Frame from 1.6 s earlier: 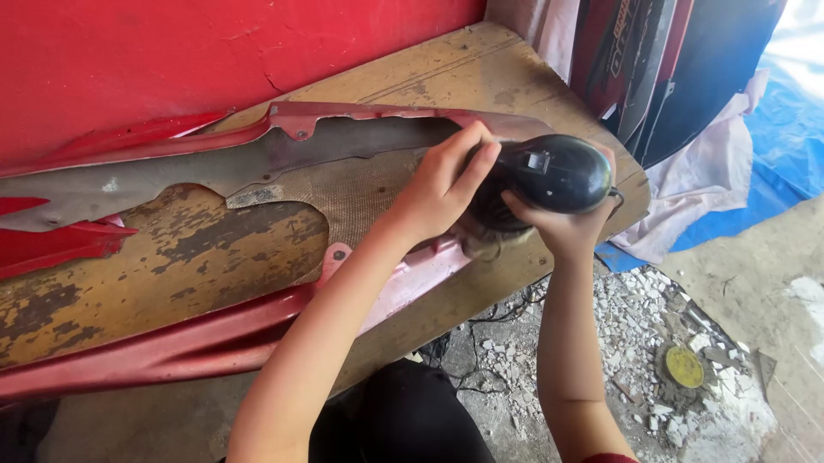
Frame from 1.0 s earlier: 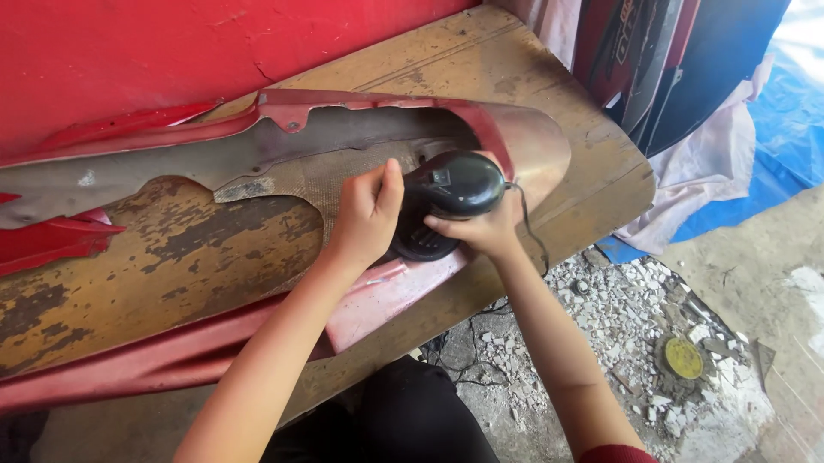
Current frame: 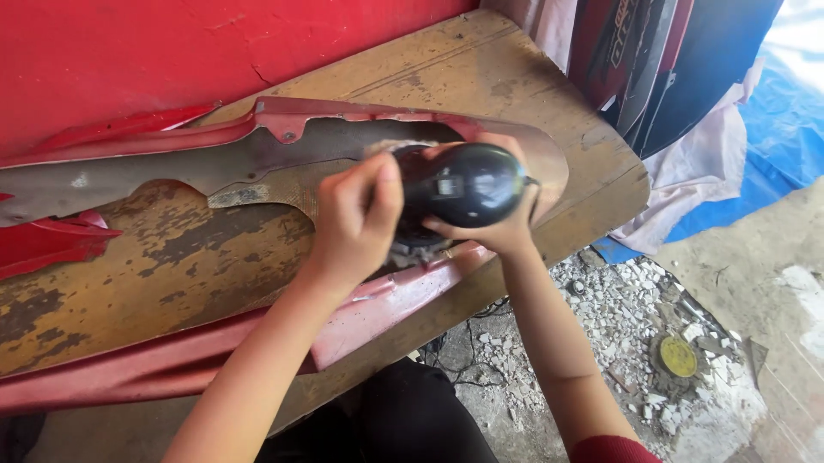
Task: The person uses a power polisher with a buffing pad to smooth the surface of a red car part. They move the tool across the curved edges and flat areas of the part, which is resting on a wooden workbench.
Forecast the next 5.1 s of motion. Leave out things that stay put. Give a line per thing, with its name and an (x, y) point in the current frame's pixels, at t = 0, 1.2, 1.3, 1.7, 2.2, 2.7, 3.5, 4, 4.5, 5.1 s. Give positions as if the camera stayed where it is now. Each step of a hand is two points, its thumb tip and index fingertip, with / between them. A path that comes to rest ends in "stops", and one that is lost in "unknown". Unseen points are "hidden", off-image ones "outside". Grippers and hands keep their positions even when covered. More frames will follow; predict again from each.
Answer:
black power polisher with wool pad: (448, 197) (561, 231) (563, 229) (554, 210) (563, 172) (591, 187) (595, 154) (563, 124) (528, 68) (504, 58)
left hand: (392, 166)/(390, 187) (546, 184)/(548, 181) (557, 178)/(550, 183) (541, 152)/(535, 174) (548, 113)/(543, 133) (582, 124)/(574, 159) (596, 87)/(582, 128) (547, 57)/(541, 95) outside/(485, 49) outside/(448, 44)
right hand: (426, 226)/(472, 141) (539, 244)/(580, 192) (546, 241)/(588, 197) (540, 219)/(599, 168) (550, 183)/(603, 137) (582, 203)/(632, 154) (592, 167)/(648, 121) (558, 139)/(610, 81) (521, 71)/(542, 25) (493, 63)/(510, 19)

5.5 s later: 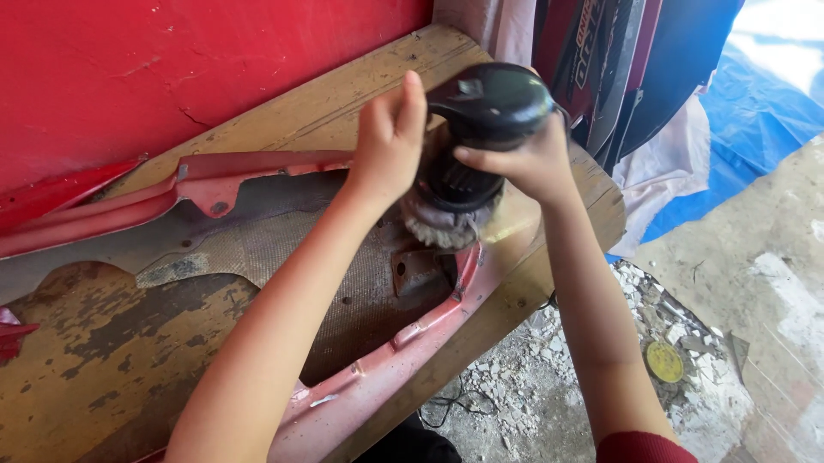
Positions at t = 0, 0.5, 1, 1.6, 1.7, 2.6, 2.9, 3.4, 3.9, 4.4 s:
black power polisher with wool pad: (475, 145) (473, 118) (521, 132) (559, 143) (560, 134) (570, 122) (588, 158) (564, 142) (602, 208) (591, 227)
left hand: (416, 77)/(411, 124) (426, 33)/(423, 74) (514, 44)/(499, 84) (566, 65)/(549, 96) (561, 60)/(547, 85) (574, 49)/(556, 80) (615, 86)/(589, 119) (574, 69)/(555, 101) (639, 147)/(605, 171) (625, 175)/(590, 198)
right hand: (462, 156)/(475, 106) (466, 114)/(483, 70) (521, 131)/(539, 73) (556, 148)/(583, 91) (554, 138)/(584, 85) (568, 122)/(591, 74) (595, 157)/(616, 108) (565, 139)/(588, 93) (599, 204)/(624, 159) (587, 227)/(613, 179)

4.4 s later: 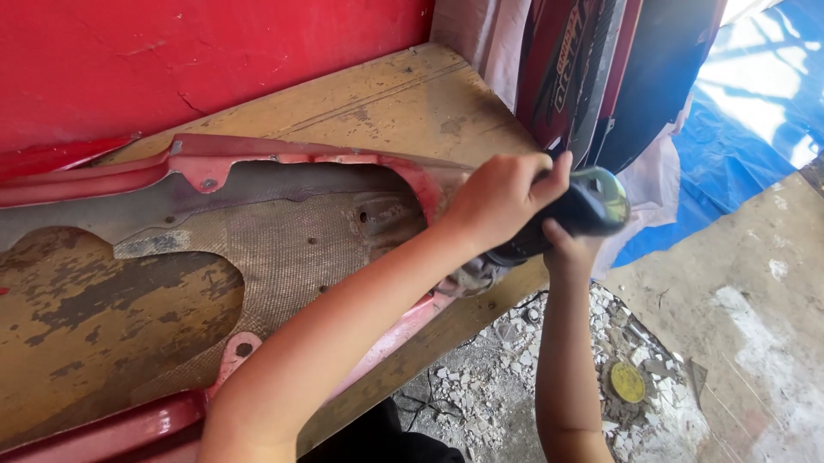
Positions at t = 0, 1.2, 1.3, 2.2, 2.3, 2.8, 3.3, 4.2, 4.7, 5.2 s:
black power polisher with wool pad: (547, 219) (420, 216) (408, 227) (368, 248) (365, 232) (366, 246) (342, 255) (289, 247) (272, 250) (255, 252)
left hand: (570, 161)/(545, 187) (359, 161)/(370, 191) (354, 181)/(361, 209) (316, 214)/(322, 246) (311, 191)/(316, 222) (313, 212)/(318, 247) (285, 228)/(288, 266) (233, 215)/(249, 255) (213, 219)/(233, 259) (196, 225)/(216, 265)
right hand: (547, 224)/(574, 184) (406, 227)/(448, 168) (396, 242)/(432, 174) (362, 271)/(383, 203) (364, 252)/(387, 189) (365, 271)/(381, 206) (339, 282)/(357, 207) (282, 270)/(297, 202) (265, 276)/(277, 208) (251, 281)/(259, 213)

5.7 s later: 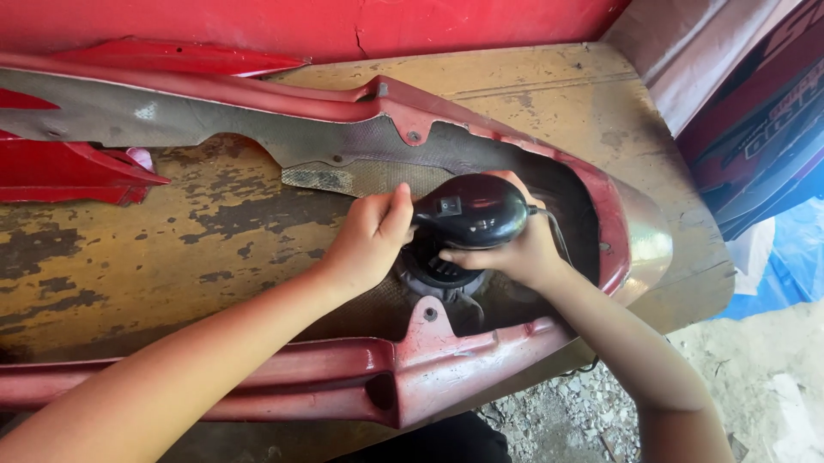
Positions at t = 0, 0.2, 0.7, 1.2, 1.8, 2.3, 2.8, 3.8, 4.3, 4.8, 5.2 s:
black power polisher with wool pad: (461, 231) (464, 264) (451, 253) (413, 176) (451, 180) (484, 180) (513, 179) (553, 184) (559, 184) (595, 183) (606, 194)
left hand: (409, 190)/(407, 233) (410, 232)/(410, 276) (395, 218)/(394, 263) (354, 118)/(375, 161) (402, 127)/(391, 176) (448, 121)/(437, 166) (480, 124)/(466, 168) (520, 129)/(505, 174) (527, 124)/(516, 159) (579, 115)/(566, 150) (590, 129)/(570, 166)
right hand: (450, 262)/(472, 190) (452, 299)/(471, 220) (439, 285)/(454, 208) (405, 201)/(428, 126) (442, 209)/(466, 136) (477, 207)/(506, 140) (503, 206)/(531, 146) (544, 210)/(565, 155) (548, 204)/(575, 150) (585, 201)/(615, 156) (592, 217)/(620, 167)

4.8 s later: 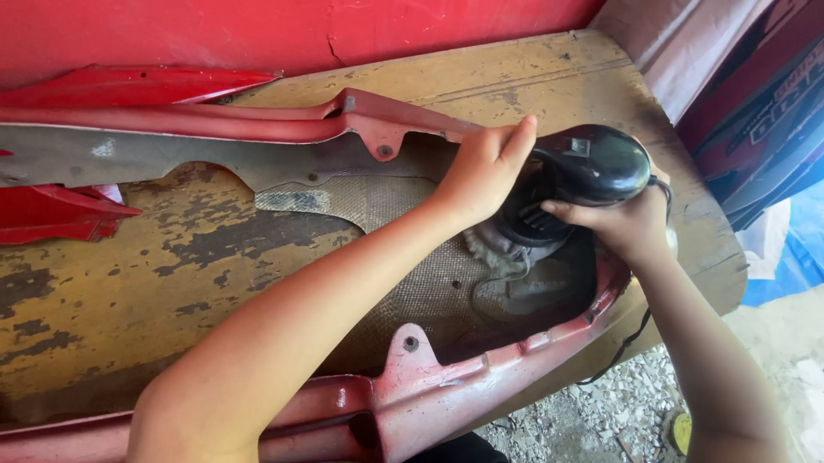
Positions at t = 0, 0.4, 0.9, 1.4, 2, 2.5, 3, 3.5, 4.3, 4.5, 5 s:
black power polisher with wool pad: (560, 188) (571, 199) (528, 233) (457, 216) (442, 244) (334, 196) (301, 186) (287, 189) (274, 211) (297, 357) outside
left hand: (534, 120)/(528, 155) (546, 134)/(533, 173) (502, 176)/(485, 216) (418, 153)/(405, 201) (410, 183)/(401, 226) (279, 127)/(286, 168) (253, 115)/(259, 153) (234, 117)/(242, 158) (141, 106)/(187, 192) unknown
right hand: (551, 208)/(579, 158) (559, 224)/(585, 169) (522, 256)/(549, 200) (451, 246)/(472, 166) (442, 276)/(457, 216) (330, 223)/(354, 150) (286, 211)/(312, 148) (267, 214)/(294, 151) (288, 255)/(320, 161) (310, 355)/(374, 215) outside/(387, 406)

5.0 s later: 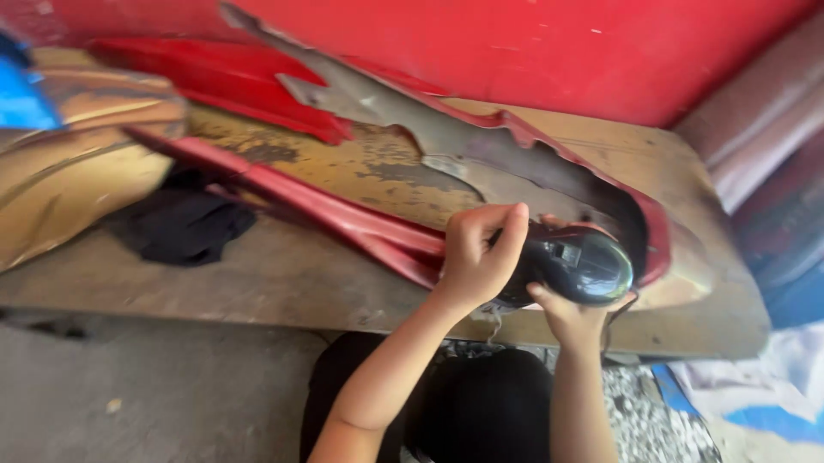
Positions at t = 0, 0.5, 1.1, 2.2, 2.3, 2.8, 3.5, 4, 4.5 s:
black power polisher with wool pad: (560, 266) (316, 232) (207, 225) (191, 216) (185, 212) (188, 211) (170, 204) stops
left hand: (525, 208)/(519, 231) (251, 246)/(234, 258) (107, 286)/(145, 275) (83, 253)/(123, 250) (82, 260)/(121, 254) (84, 249)/(117, 244) (77, 259)/(104, 248) (74, 266)/(102, 259) (78, 265)/(105, 256)
right hand: (525, 289)/(569, 227) (322, 240)/(316, 203) (231, 277)/(185, 227) (198, 236)/(167, 216) (192, 236)/(157, 214) (191, 232)/(159, 213) (179, 239)/(130, 215) (184, 245)/(123, 224) (169, 241)/(113, 223)

